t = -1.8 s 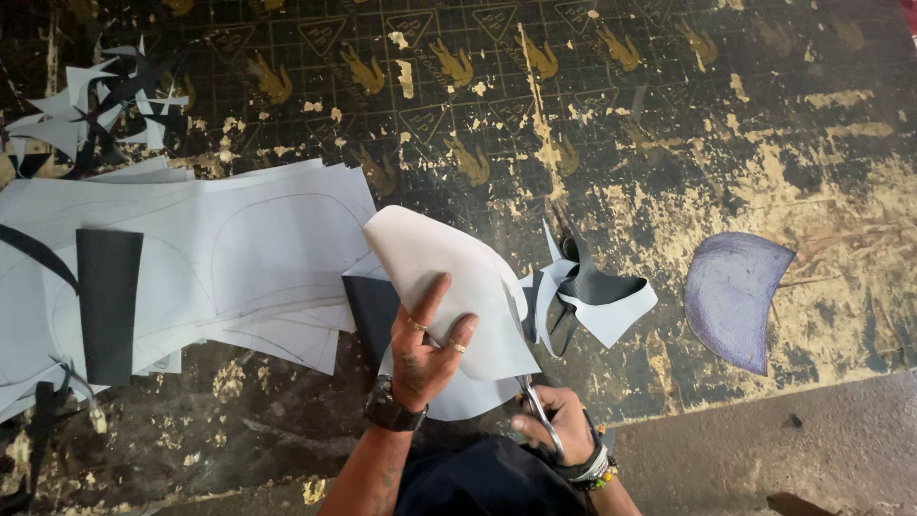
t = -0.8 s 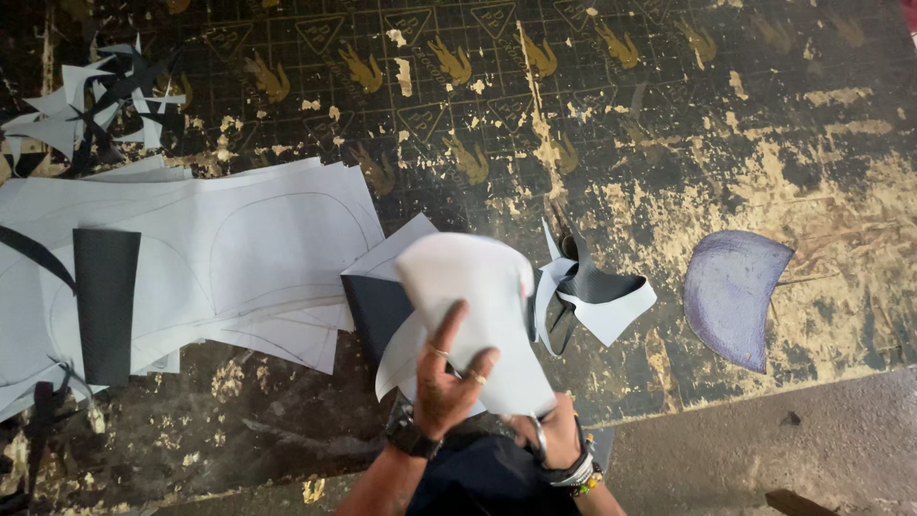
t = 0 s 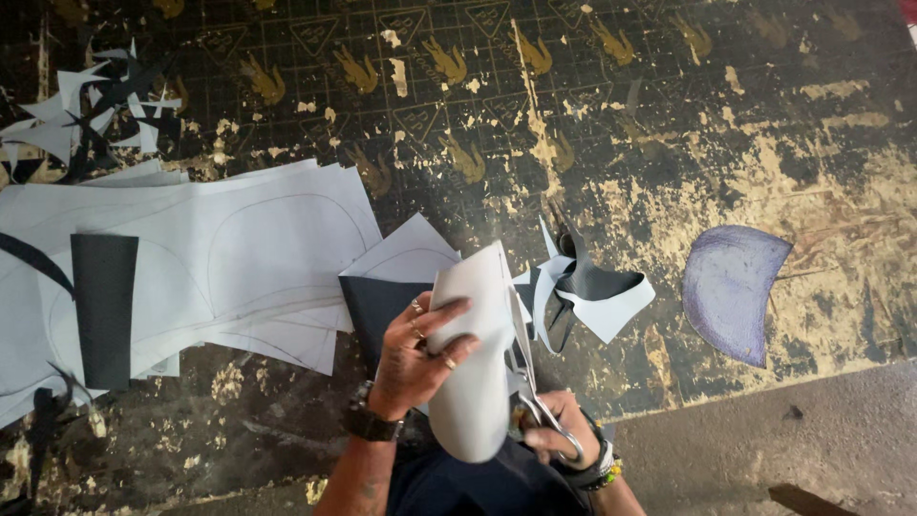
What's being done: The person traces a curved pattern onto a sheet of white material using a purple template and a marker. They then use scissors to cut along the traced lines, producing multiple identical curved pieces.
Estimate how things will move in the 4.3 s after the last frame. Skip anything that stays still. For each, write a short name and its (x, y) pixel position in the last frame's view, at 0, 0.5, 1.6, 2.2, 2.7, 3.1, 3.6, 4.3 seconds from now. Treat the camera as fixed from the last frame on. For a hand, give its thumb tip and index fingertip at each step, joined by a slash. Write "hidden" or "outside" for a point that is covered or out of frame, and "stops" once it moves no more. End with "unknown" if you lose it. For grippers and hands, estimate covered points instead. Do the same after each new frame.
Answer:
metal scissors: (529, 380) (522, 376) (529, 381) (607, 363) (615, 359) (617, 355) (615, 352) (616, 381)
white curved fabric piece: (470, 348) (466, 341) (484, 354) (406, 323) (472, 244) (458, 158) stops
white traced sheet with black back: (400, 280) (400, 280) (400, 280) (400, 280) (400, 280) (400, 280) (430, 274) (598, 282)
left hand: (474, 346)/(467, 305) (471, 342)/(456, 289) (496, 365)/(485, 311) (406, 314)/(386, 303) (485, 231)/(485, 185) (445, 201)/(428, 158) (408, 291)/(395, 276) (596, 239)/(590, 220)
right hand: (530, 438)/(528, 439) (513, 429)/(517, 422) (503, 407)/(510, 402) (571, 390)/(575, 401) (587, 388)/(592, 406) (589, 385)/(592, 401) stops

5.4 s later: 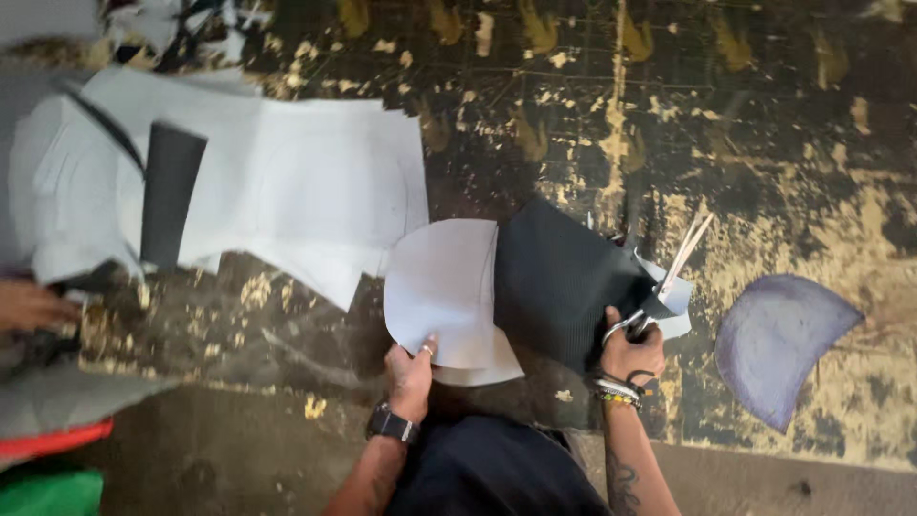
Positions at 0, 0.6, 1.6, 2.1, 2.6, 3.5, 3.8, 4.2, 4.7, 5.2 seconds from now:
metal scissors: (661, 291) (630, 291) (669, 309) (626, 308) (601, 242) (615, 224) (570, 314) (577, 332) (581, 355) (567, 330)
white curved fabric piece: (443, 291) (452, 333) (449, 407) stops
white traced sheet with black back: (562, 284) (562, 284) (470, 264) (460, 287) (538, 300) (525, 314) (464, 298) (525, 306) (522, 300) (515, 306)
left hand: (432, 333)/(428, 334) (469, 349)/(431, 326) (459, 314)/(457, 304) (413, 329)/(422, 318) (517, 299)/(529, 293) (518, 315)/(515, 290) (511, 291)/(505, 270) (566, 325)/(551, 291) (563, 322)/(545, 284) (565, 326)/(542, 292)
right hand: (609, 308)/(636, 328) (607, 312)/(628, 316) (652, 348)/(646, 346) (620, 352)/(620, 353) (565, 296)/(563, 284) (579, 260)/(580, 250) (577, 368)/(563, 340) (594, 402)/(556, 341) (595, 416)/(565, 368) (552, 373)/(564, 361)

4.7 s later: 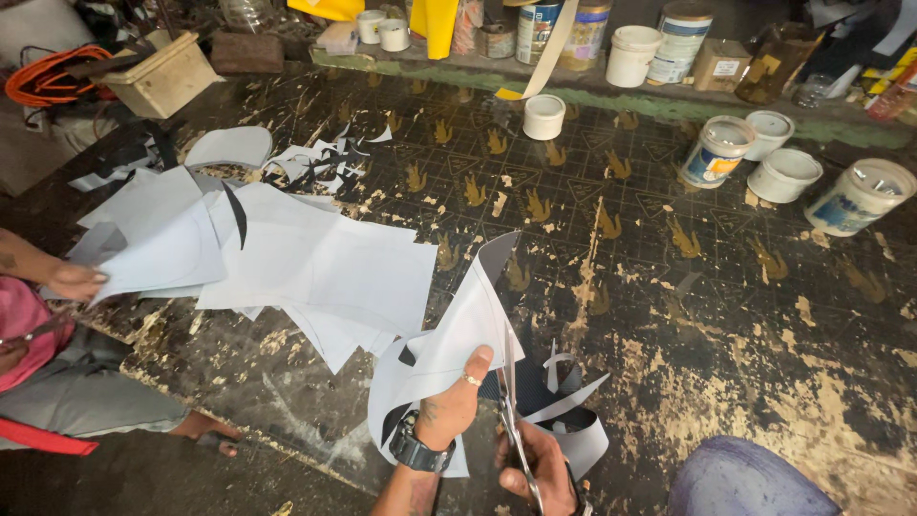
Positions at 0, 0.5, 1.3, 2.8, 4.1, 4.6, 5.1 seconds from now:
white traced sheet with black back: (461, 330) (457, 338) (461, 369) (401, 355) (409, 359) (420, 369) (430, 378)
left hand: (485, 352)/(482, 329) (488, 361)/(480, 339) (489, 412)/(484, 386) (387, 374)/(388, 340) (392, 378)/(391, 343) (399, 386)/(404, 353) (410, 396)/(419, 363)
right hand: (508, 476)/(501, 451) (493, 466)/(509, 464) (506, 459)/(524, 459) (506, 491)/(524, 487) (495, 494)/(532, 500) (494, 488)/(525, 493) (497, 485)/(525, 491)

